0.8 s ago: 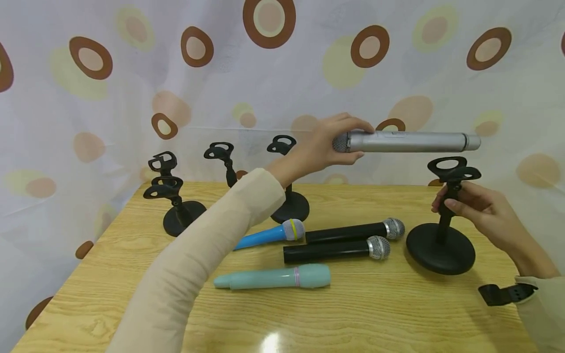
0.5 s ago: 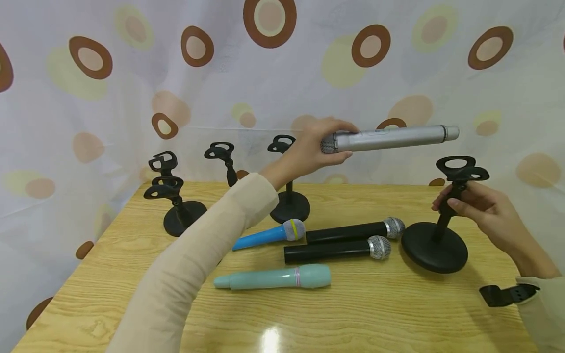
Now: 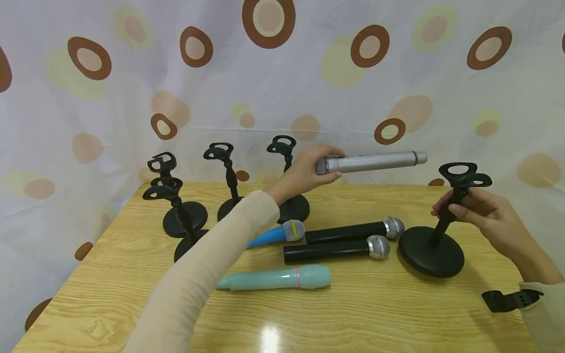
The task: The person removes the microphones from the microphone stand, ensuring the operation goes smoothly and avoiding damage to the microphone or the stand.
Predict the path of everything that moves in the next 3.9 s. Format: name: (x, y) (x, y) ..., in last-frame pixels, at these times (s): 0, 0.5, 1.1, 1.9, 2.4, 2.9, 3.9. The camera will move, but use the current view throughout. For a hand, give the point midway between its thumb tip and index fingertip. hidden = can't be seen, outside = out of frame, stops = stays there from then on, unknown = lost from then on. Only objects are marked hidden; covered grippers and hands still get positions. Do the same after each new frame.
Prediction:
silver microphone: (371, 162) (361, 183) (357, 200) (356, 209) (356, 212) stops
left hand: (347, 166) (342, 185) (341, 199) (340, 206) (338, 212) (338, 213) unknown
right hand: (445, 202) (446, 207) (444, 211) stops

